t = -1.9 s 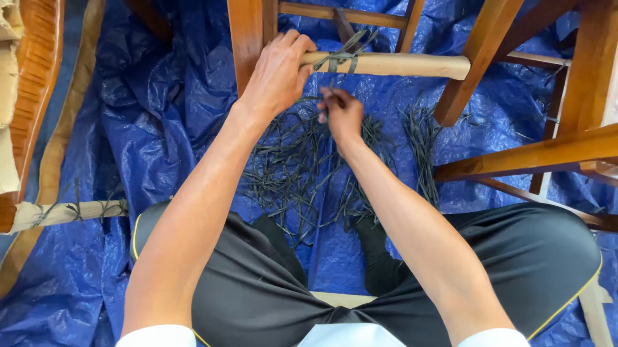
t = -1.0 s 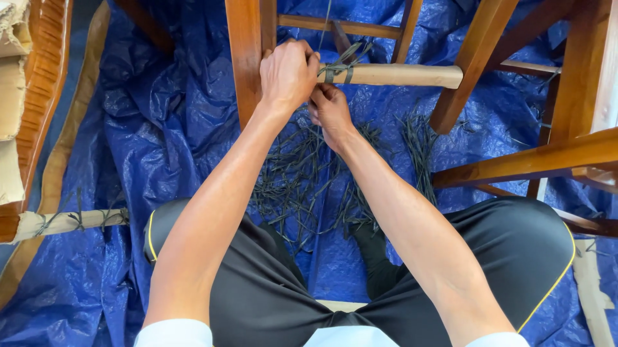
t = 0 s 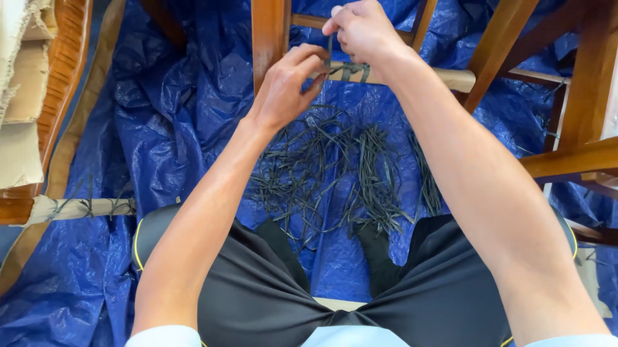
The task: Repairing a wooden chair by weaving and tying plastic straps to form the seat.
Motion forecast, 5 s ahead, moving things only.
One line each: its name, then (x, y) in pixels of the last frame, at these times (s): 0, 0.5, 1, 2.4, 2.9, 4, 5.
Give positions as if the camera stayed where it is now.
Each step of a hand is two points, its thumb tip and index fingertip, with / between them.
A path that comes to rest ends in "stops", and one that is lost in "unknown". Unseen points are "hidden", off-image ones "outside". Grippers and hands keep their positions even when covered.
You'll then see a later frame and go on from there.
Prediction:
dark green plastic strap: (329, 56) (326, 68) (323, 81) (333, 73) (326, 73) (328, 76) (332, 73)
left hand: (320, 78)/(321, 69) (322, 68)/(320, 65) (317, 65)/(313, 65) (328, 87)/(319, 59) (319, 50)/(317, 32) (320, 73)/(321, 75) (315, 97)/(310, 101)
right hand: (335, 8)/(328, 32) (392, 62)/(366, 74) (316, 87)/(315, 79) (338, 58)/(336, 61) (329, 76)/(330, 79) (337, 72)/(335, 62) (335, 60)/(343, 60)

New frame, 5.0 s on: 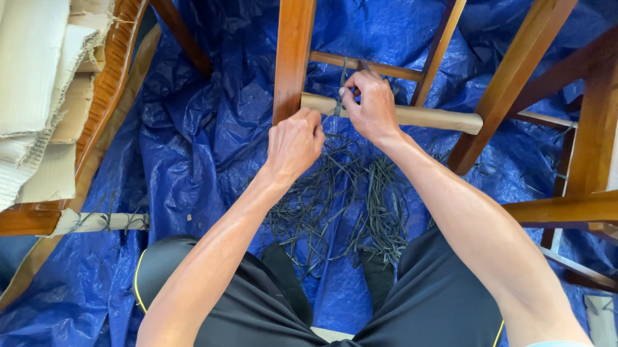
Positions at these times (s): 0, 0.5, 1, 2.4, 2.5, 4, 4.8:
left hand: (321, 125)/(317, 128) (331, 98)/(324, 101) (332, 108)/(324, 95) (328, 95)/(331, 90) (329, 98)/(332, 92) (336, 203)/(335, 197) (337, 221)/(338, 212)
right hand: (342, 92)/(350, 92) (336, 94)/(338, 96) (335, 101)/(334, 102) (338, 103)/(342, 97) (338, 103)/(344, 97) (397, 164)/(405, 159) (377, 166)/(384, 161)

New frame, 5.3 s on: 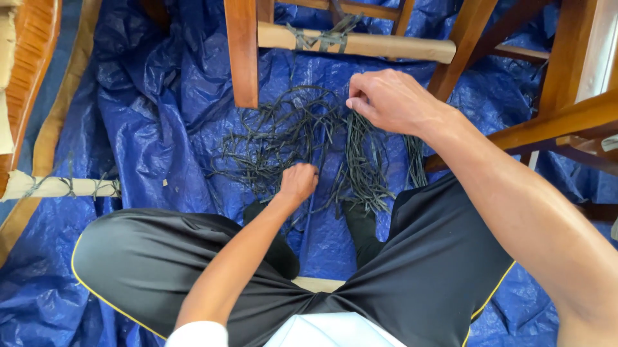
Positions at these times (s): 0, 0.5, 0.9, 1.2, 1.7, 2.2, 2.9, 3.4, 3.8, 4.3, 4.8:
dark green plastic strap: (317, 172) (315, 100) (332, 98) (294, 71) (293, 73) (289, 40) (286, 37) (283, 4) (290, 48) (286, 60) (275, 25)
left hand: (315, 176)/(315, 175) (302, 105)/(306, 104) (270, 36)/(277, 11) (280, 42)/(284, 28) (293, 25)/(278, 8) (292, 12)/(288, 14) (277, 35)/(275, 32) (293, 49)/(290, 32) (280, 52)/(288, 32) (285, 37)/(282, 32) (279, 43)/(281, 35)
right hand: (350, 104)/(358, 100) (329, 108)/(326, 119) (338, 98)/(334, 107) (297, 75)/(288, 73) (289, 52)/(287, 51) (284, 60)/(280, 62) (296, 8)/(291, 30) outside (288, 72)/(291, 48) (282, 83)/(278, 87) (279, 12)/(284, 35)

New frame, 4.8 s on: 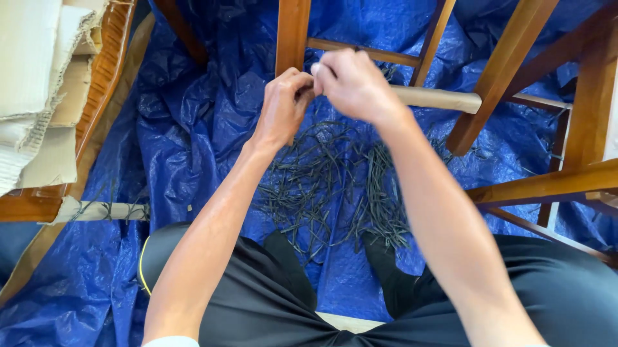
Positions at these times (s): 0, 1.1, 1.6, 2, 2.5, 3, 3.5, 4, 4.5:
dark green plastic strap: (313, 75) (329, 65) (341, 62) (336, 85) (338, 68) (339, 72) (333, 74) (336, 67) (336, 73)
left hand: (314, 90)/(317, 84) (327, 53)/(329, 44) (317, 82)/(321, 53) (319, 79)/(318, 61) (322, 77)/(317, 79) (319, 92)/(313, 94) (320, 98)/(314, 99) (338, 59)/(329, 63) (326, 80)/(321, 73)
right hand: (318, 65)/(320, 84) (330, 76)/(328, 75) (329, 78)/(324, 84) (337, 79)/(332, 72) (344, 67)/(344, 60) (340, 69)/(341, 70) (334, 63)/(337, 66) (335, 72)/(333, 69) (334, 70)/(330, 76)

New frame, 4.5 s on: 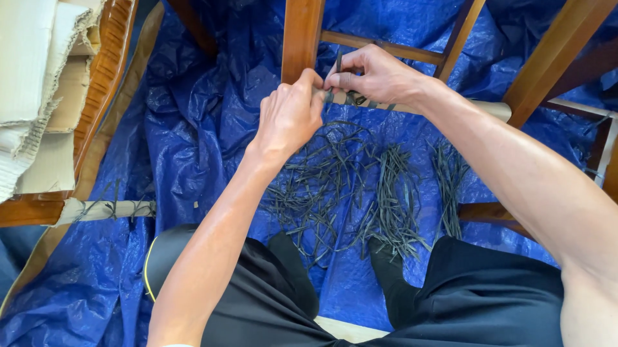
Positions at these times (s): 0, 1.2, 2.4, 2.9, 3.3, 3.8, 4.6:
dark green plastic strap: (330, 89) (327, 84) (309, 94) stops
dark green plastic strap: hidden hidden hidden hidden (401, 203) (423, 179) (480, 163)
left hand: (322, 93)/(317, 86) (321, 85)/(321, 75) (298, 109)/(289, 100) (288, 195)/(285, 190) (294, 201)/(294, 193) (308, 185)/(308, 177) (339, 193)/(340, 179)
right hand: (331, 82)/(327, 87) (330, 82)/(334, 73) (380, 58)/(392, 61) (395, 199)/(399, 197) (397, 202)/(401, 204) (425, 175)/(415, 179) (476, 175)/(460, 175)

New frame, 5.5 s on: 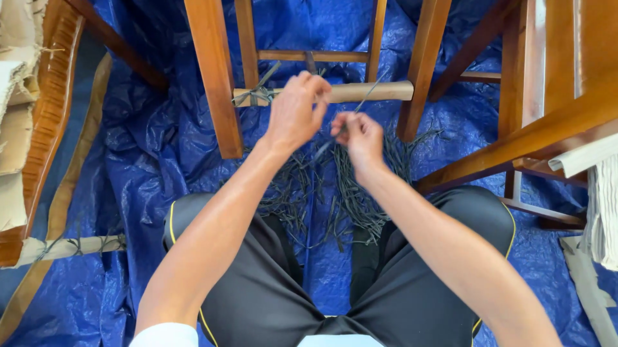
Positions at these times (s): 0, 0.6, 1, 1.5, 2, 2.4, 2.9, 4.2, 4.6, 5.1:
dark green plastic strap: (348, 120) (327, 116) (328, 104) (325, 90) (321, 78) (331, 96) (332, 98) (328, 96) (324, 95) (329, 88)
left hand: (328, 103)/(328, 95) (321, 94)/(325, 77) (329, 86)/(325, 81) (322, 81)/(318, 77) (325, 104)/(322, 101) (322, 101)/(323, 96) (324, 100)/(324, 94) (325, 93)/(326, 90) (321, 85)/(321, 79) (319, 88)/(318, 82)
right hand: (347, 117)/(335, 121) (329, 101)/(330, 97) (324, 103)/(325, 101) (333, 105)/(332, 116) (329, 61)/(323, 73) (355, 52)/(351, 66) (326, 120)/(327, 107) (330, 97)/(327, 91) (328, 91)/(327, 91) (327, 88)/(328, 98)

